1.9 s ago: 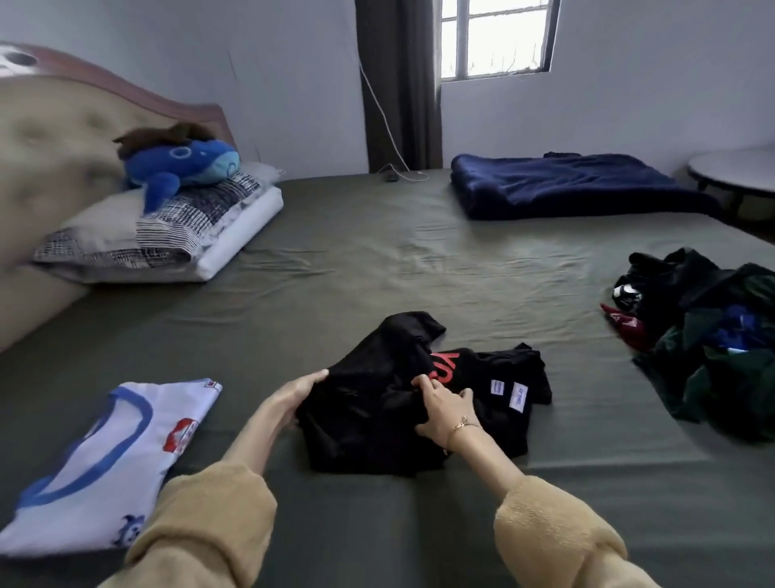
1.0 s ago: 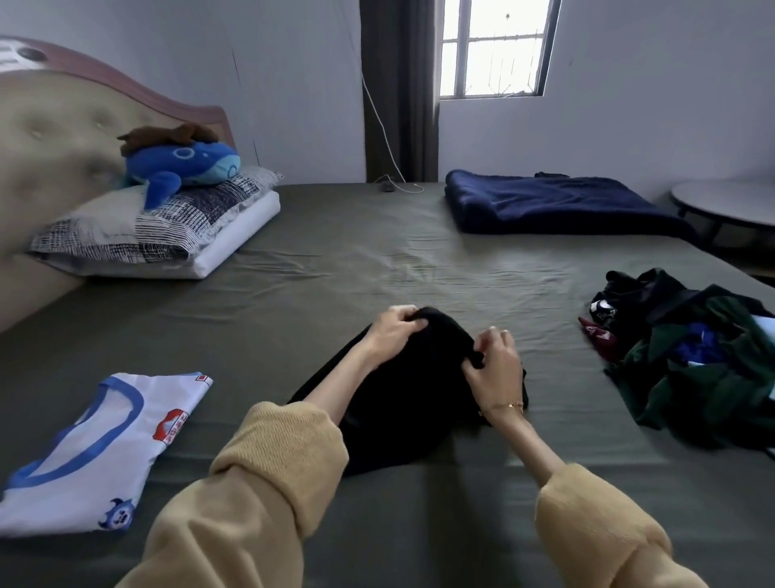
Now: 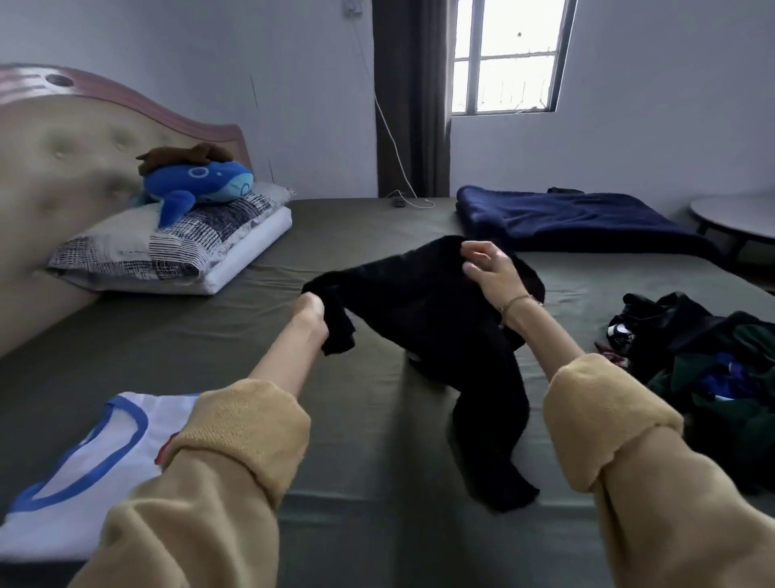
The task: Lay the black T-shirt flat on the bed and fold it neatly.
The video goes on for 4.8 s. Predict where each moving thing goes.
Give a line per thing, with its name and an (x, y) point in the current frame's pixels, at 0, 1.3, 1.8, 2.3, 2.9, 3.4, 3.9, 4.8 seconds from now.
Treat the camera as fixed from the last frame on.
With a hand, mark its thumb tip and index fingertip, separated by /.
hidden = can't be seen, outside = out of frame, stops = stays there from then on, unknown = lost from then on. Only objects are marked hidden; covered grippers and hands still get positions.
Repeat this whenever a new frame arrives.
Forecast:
black T-shirt: (448, 327) (425, 402) (419, 402) (425, 421) (444, 375) (441, 356) (442, 409) (449, 348)
left hand: (317, 294)/(320, 299) (349, 354)/(355, 344) (371, 408)/(369, 399) (433, 386)/(444, 363) (343, 325)/(356, 320) (348, 286)/(354, 305) (359, 356)/(355, 372) (358, 396)/(360, 384)
right hand: (464, 274)/(460, 253) (520, 352)/(519, 336) (494, 397)/(476, 383) (413, 403)/(428, 363) (525, 332)/(527, 325) (531, 333)/(538, 345) (513, 383)/(522, 389) (538, 388)/(538, 395)

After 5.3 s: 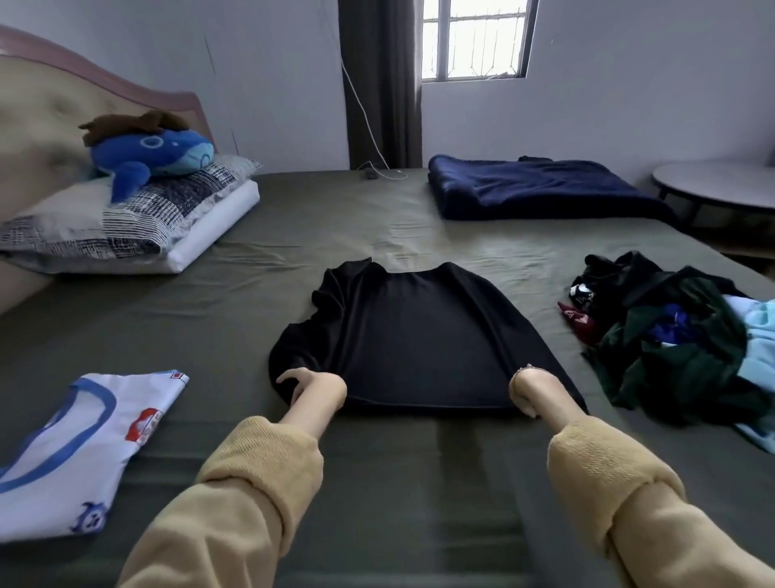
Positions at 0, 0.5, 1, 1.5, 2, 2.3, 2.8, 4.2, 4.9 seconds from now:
black T-shirt: (419, 339) (415, 368) (421, 370) (424, 378) (424, 378) (424, 378) (442, 367) (429, 378) (426, 378)

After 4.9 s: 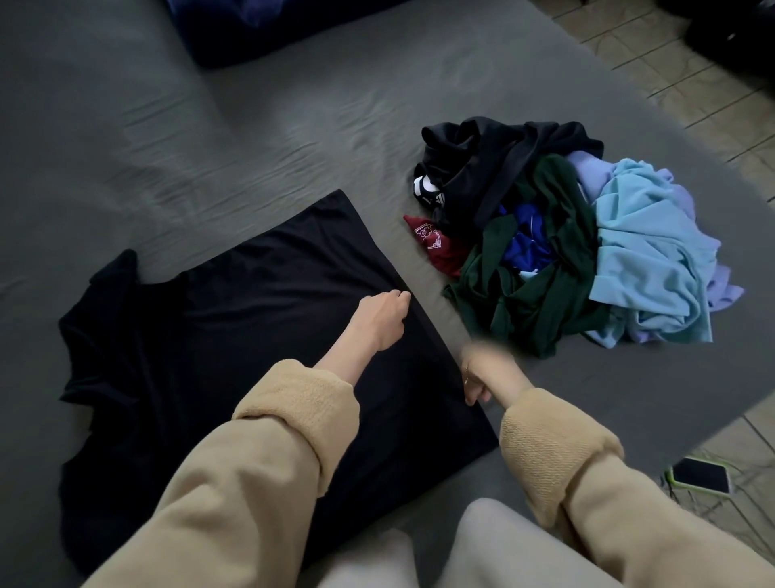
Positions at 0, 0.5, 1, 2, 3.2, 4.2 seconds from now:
black T-shirt: (291, 364) (304, 368) (304, 368) (259, 358) (231, 361) (272, 346)
left hand: (394, 313)/(401, 305) (262, 312)/(264, 301) (86, 318)/(52, 312) (38, 316)/(43, 331) (10, 333)/(25, 329) (1, 430)/outside
right hand: (467, 400)/(470, 391) (353, 339)/(350, 334) (151, 292)/(155, 267) (67, 287)/(96, 267) (34, 263)/(36, 259) (67, 441)/(44, 437)

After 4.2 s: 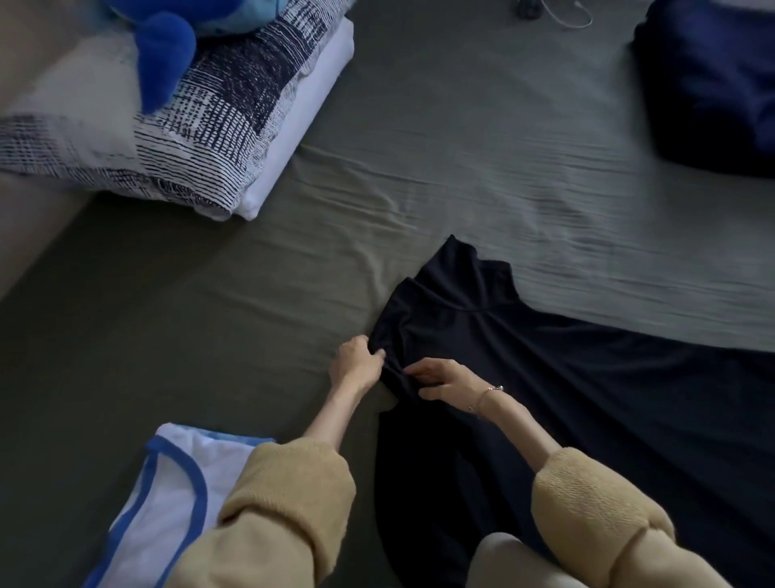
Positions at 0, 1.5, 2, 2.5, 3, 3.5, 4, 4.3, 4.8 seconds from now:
black T-shirt: (569, 430) (569, 446) (572, 454) (569, 458) (573, 453) (567, 453) (558, 460) (552, 458) (547, 459)
left hand: (379, 344)/(362, 342) (353, 542)/(327, 526) outside/(352, 587) outside outside outside (303, 587)/(291, 582) (314, 542)/(298, 540) (312, 539)/(304, 532)
right hand: (426, 397)/(405, 376) (397, 560)/(388, 543) outside outside outside outside outside outside outside

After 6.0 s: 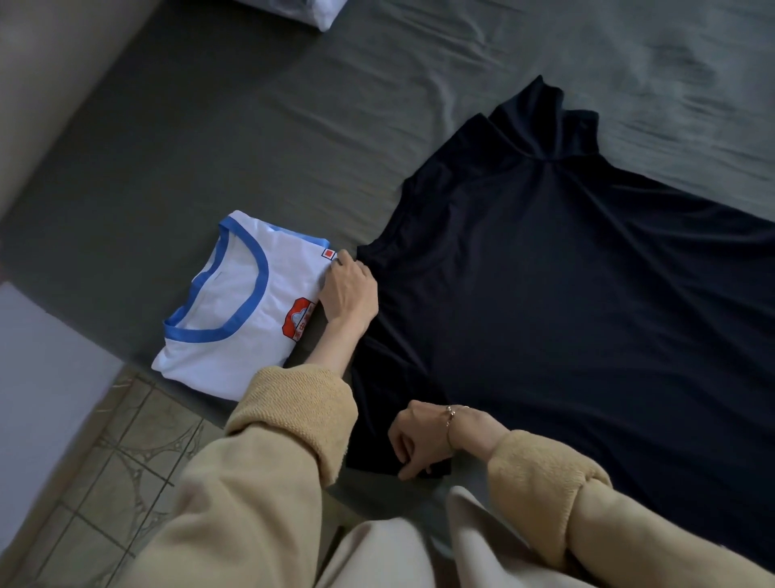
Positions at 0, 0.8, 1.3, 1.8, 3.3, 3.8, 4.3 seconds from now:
black T-shirt: (581, 333) (543, 311) (538, 301) (539, 292) (555, 295) (572, 295) (562, 294)
left hand: (355, 258)/(345, 259) (495, 121)/(471, 123) (488, 100)/(486, 122) (492, 103)/(478, 117) (669, 204)/(673, 165) (723, 236)/(729, 195) (760, 322)/(752, 276)
right hand: (404, 464)/(406, 459) (558, 160)/(558, 149) (533, 91)/(546, 91) (566, 87)/(582, 117) outside outside outside

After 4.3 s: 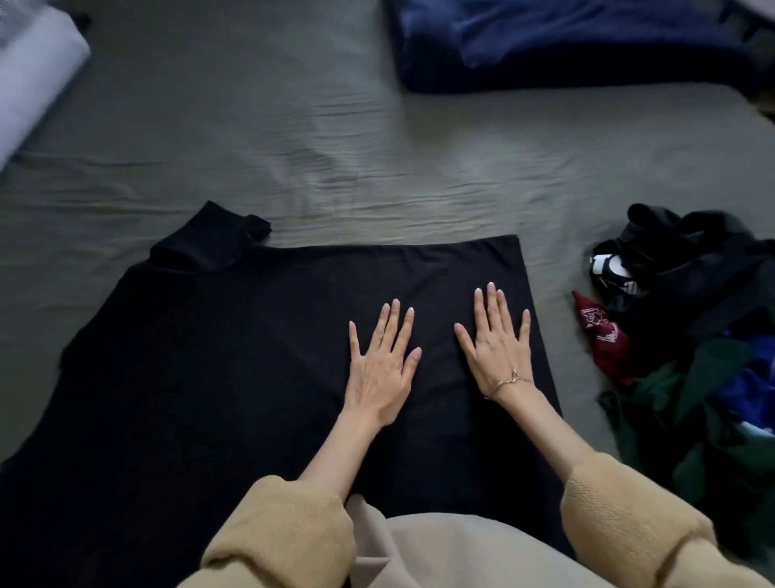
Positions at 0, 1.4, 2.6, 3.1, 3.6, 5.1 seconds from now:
black T-shirt: (309, 382) (309, 382) (327, 419) (316, 441) (292, 459) (301, 387)
left hand: (421, 345)/(407, 304) outside/(369, 497) outside outside outside (324, 410)/(318, 365)
right hand: (461, 326)/(483, 287) (499, 522)/(532, 471) outside outside outside (460, 419)/(461, 386)

